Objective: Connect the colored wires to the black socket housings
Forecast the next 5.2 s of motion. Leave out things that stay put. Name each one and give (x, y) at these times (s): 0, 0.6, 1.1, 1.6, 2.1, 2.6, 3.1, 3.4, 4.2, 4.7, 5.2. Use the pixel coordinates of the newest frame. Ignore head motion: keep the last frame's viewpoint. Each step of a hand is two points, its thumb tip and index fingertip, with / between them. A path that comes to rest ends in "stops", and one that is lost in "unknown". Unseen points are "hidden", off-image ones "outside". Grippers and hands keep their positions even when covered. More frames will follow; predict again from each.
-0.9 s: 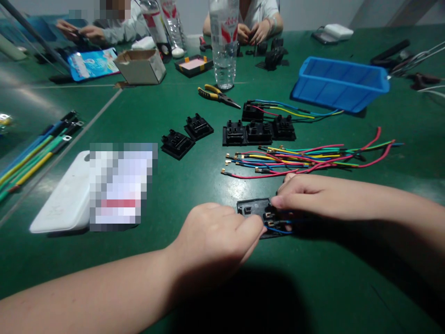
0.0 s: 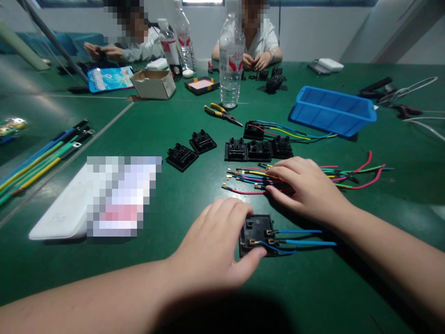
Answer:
red wire with brass terminal: hidden hidden hidden hidden hidden hidden hidden hidden hidden (302, 185) (366, 133)
left hand: (257, 246)/(252, 220) (251, 249)/(253, 223) (251, 249)/(253, 224) (258, 250)/(254, 224) (275, 261)/(257, 226) (264, 254)/(258, 229) (259, 253)/(257, 231) (263, 255)/(259, 230) (263, 255)/(258, 232) stops
right hand: (269, 189)/(266, 177) (269, 196)/(269, 193) (269, 194)/(267, 193) (276, 184)/(270, 188) (274, 189)/(268, 185) (357, 173)/(352, 170) (324, 177)/(319, 174) (327, 183)/(319, 184) (343, 182)/(337, 188) (316, 176)/(312, 177) (367, 151)/(371, 147)

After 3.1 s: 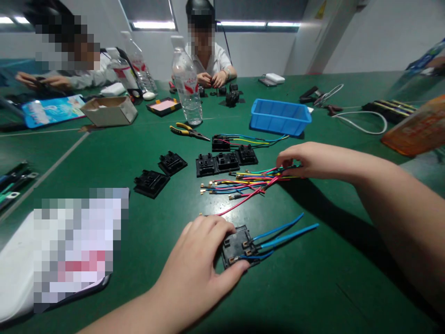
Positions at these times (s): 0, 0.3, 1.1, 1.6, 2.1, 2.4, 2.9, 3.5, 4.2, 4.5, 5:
red wire with brass terminal: hidden hidden hidden (269, 186) (295, 140) (276, 173) (286, 207) (269, 206) (273, 207) (275, 221) (274, 222)
left hand: (240, 261)/(236, 240) (243, 263)/(237, 238) (243, 263)/(236, 241) (243, 262)/(236, 239) (243, 263)/(235, 242) (243, 262)/(236, 240) (242, 262)/(235, 241) (247, 264)/(235, 234) (230, 266)/(231, 237) (238, 261)/(232, 236) (237, 262)/(235, 237)
right hand: (283, 175)/(280, 173) (287, 179)/(282, 181) (298, 176)/(296, 182) (277, 175)/(275, 177) (297, 154)/(302, 149) (279, 184)/(284, 180) (274, 203)/(276, 203) (249, 211)/(255, 214) (248, 209)/(257, 211) (247, 233)/(257, 233) (247, 237)/(257, 233)

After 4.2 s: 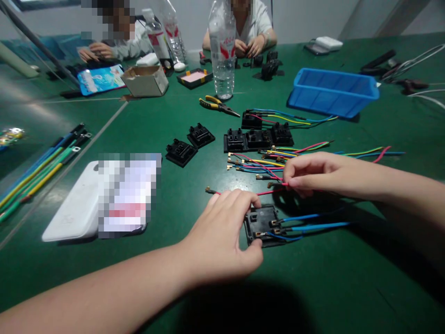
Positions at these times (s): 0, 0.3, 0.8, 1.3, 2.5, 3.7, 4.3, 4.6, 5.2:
black socket housing with blue wires: (263, 225) (268, 225) (268, 224) (269, 224) (270, 228) (269, 230) (270, 230) (269, 230) (270, 234)
red wire with brass terminal: (316, 189) (317, 204) (315, 205) (316, 206) (318, 206) (327, 212) stops
left hand: (254, 240)/(258, 213) (263, 237)/(259, 213) (262, 238)/(262, 214) (264, 239)/(263, 214) (258, 216)/(260, 214) (257, 217)/(259, 220) (257, 215)/(257, 222) stops
right hand: (284, 187)/(291, 193) (281, 211)/(289, 215) (280, 216)/(289, 215) (280, 216)/(288, 215) (279, 218)/(287, 218) (279, 223)/(287, 220) (280, 223)/(286, 220) (282, 221)/(283, 221) (284, 222)/(283, 222)

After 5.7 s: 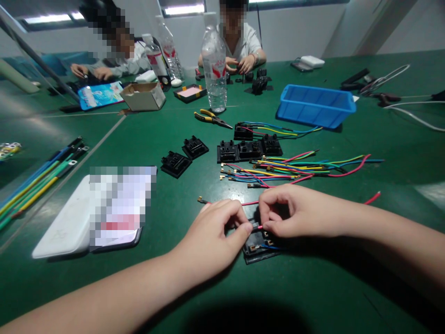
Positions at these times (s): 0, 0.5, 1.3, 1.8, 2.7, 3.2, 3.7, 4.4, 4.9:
right hand: (272, 231)/(271, 229) (271, 231)/(267, 231) (258, 232)/(268, 234) stops

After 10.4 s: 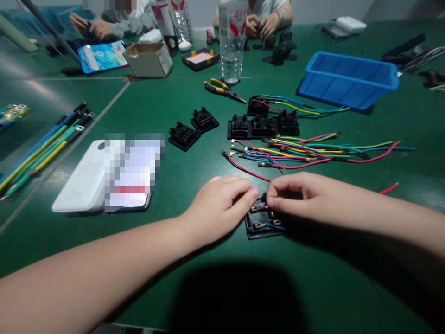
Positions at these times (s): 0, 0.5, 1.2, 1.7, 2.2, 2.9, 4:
left hand: (259, 193)/(243, 208) (264, 202)/(247, 210) (264, 200)/(246, 209) (262, 198)/(244, 209) (261, 195)/(243, 209) (249, 207)/(251, 210) (260, 206)/(246, 212)
right hand: (265, 207)/(275, 213) (265, 208)/(277, 213) (265, 207)/(277, 213) (272, 209)/(276, 214) (275, 202)/(276, 212) (270, 205)/(276, 214) (275, 212)/(277, 217)

